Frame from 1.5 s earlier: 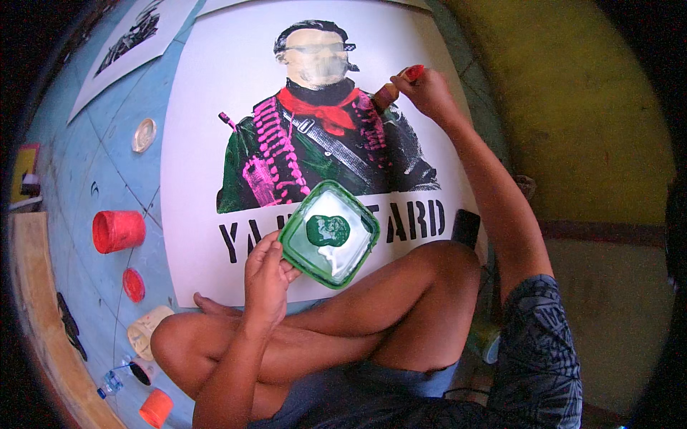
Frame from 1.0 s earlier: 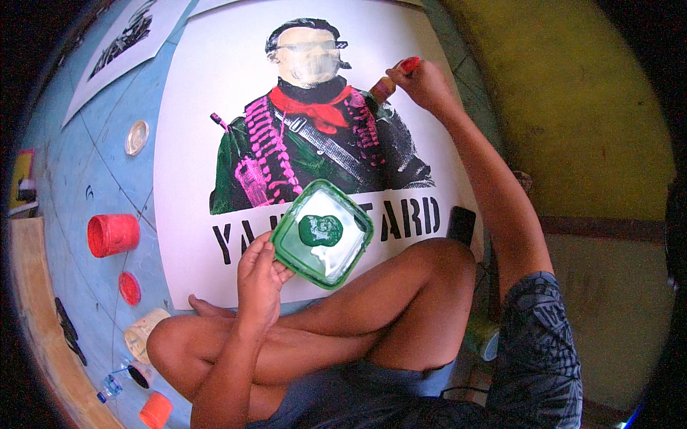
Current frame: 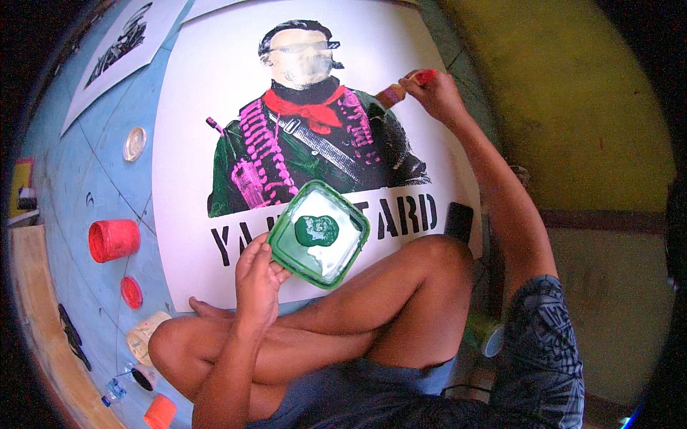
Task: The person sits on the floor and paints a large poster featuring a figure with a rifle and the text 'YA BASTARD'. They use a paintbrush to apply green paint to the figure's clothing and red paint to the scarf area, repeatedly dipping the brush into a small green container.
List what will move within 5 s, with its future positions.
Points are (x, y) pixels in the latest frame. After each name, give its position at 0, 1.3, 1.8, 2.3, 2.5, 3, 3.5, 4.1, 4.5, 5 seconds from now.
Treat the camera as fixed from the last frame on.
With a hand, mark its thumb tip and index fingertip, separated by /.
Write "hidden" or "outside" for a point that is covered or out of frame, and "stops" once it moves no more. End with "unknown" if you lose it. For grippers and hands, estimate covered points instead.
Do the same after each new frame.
wooden paintbrush with red handle tip: (403, 89) (407, 134) (411, 130) (397, 112) (402, 107) (396, 103) (395, 102) (407, 101) (376, 84) (407, 138)
right hand: (402, 84)/(409, 87) (407, 129)/(413, 136) (409, 125)/(413, 131) (395, 113)/(402, 112) (396, 111)/(402, 108) (391, 110)/(395, 102) (400, 111)/(391, 100) (406, 108)/(404, 99) (381, 90)/(378, 81) (413, 140)/(410, 132)

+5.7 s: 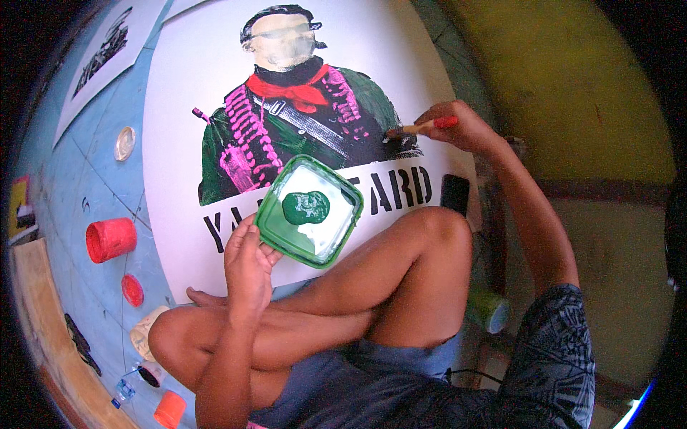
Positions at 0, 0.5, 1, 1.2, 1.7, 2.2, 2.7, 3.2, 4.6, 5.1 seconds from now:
wooden paintbrush with red handle tip: (420, 129) (422, 138) (425, 124) (425, 108) (407, 112) (403, 102) (434, 118) (405, 77) (420, 118) (425, 137)
right hand: (424, 126)/(422, 122) (431, 131)/(427, 137) (431, 118)/(429, 122) (428, 108)/(426, 107) (411, 125)/(407, 113) (407, 116)/(405, 105) (433, 120)/(432, 118) (404, 77)/(407, 77) (419, 120)/(423, 120) (430, 133)/(431, 134)

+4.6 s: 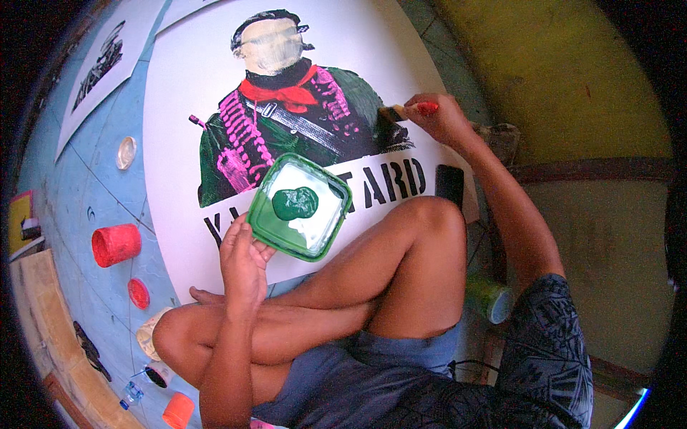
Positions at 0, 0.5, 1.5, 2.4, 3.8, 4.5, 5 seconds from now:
wooden paintbrush with red handle tip: (406, 110) (413, 129) (416, 130) (411, 131) (427, 136) (443, 120) (346, 185)
right hand: (405, 112)/(409, 112) (417, 124)/(418, 125) (422, 138)/(418, 128) (418, 138)/(412, 128) (429, 132)/(431, 135) (455, 116)/(451, 117) (356, 174)/(355, 175)

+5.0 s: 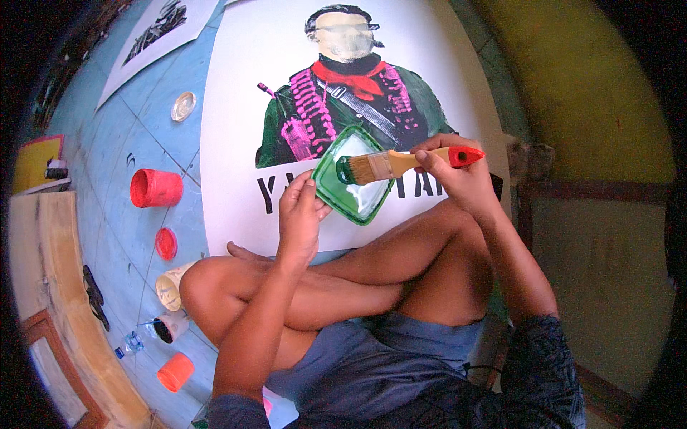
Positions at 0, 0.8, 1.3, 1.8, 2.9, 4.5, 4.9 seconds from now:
wooden paintbrush with red handle tip: (408, 162) (481, 133) (474, 133) (474, 134) (471, 135) (475, 136) (483, 134)
right hand: (418, 153)/(416, 155) (494, 132)/(489, 132) (479, 139)/(473, 130) (479, 141)/(474, 131) (473, 140)/(472, 133) (476, 138)/(475, 133) (485, 128)/(490, 134)

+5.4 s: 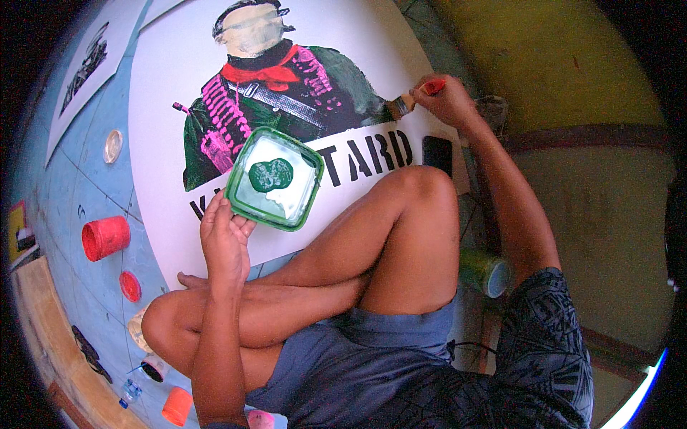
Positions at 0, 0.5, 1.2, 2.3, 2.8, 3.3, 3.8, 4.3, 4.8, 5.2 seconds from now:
wooden paintbrush with red handle tip: (413, 99) (402, 95) (400, 90) (386, 180) (472, 284) (533, 182) (407, 188) (351, 187) (381, 138) (359, 131)
square green plastic lid (paint palette): (273, 178) (274, 178) (273, 177) (128, 237) (152, 374) (210, 342) (205, 338) hidden hidden hidden
right hand: (413, 93)/(419, 95) (408, 101)/(405, 93) (398, 83)/(408, 85) (365, 199)/(375, 183) (462, 301)/(484, 272) (528, 189)/(539, 170) (396, 203)/(401, 187) (319, 228)/(337, 195) (363, 163)/(377, 140) (347, 163)/(369, 122)

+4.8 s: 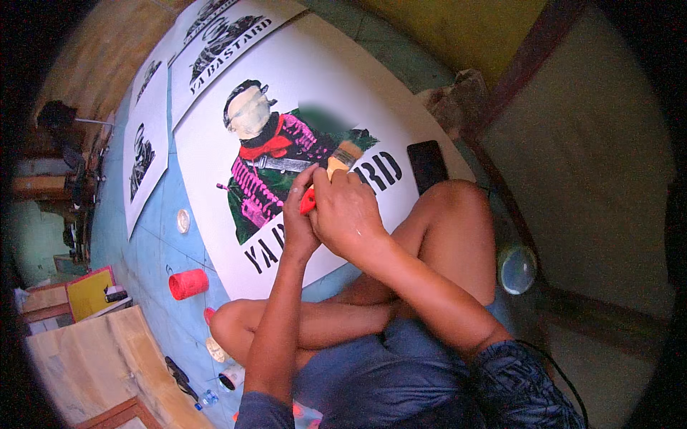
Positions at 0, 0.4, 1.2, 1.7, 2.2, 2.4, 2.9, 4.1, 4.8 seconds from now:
wooden paintbrush with red handle tip: (332, 175) (323, 173) (328, 152) (325, 138) (327, 130) (329, 130) (330, 133) (331, 132) (337, 132)
left hand: (327, 194)/(312, 166) (318, 190)/(310, 170) (315, 154)/(316, 149) (309, 132)/(317, 132) (311, 122)/(321, 124) (313, 121)/(322, 124) (315, 123)/(323, 124) (316, 123)/(325, 125) (321, 122)/(330, 124)
right hand: (319, 201)/(324, 179) (315, 204)/(326, 163) (291, 214)/(302, 167) (290, 220)/(300, 179) (290, 217)/(302, 175) (289, 217)/(302, 175) (289, 219)/(302, 177) stops

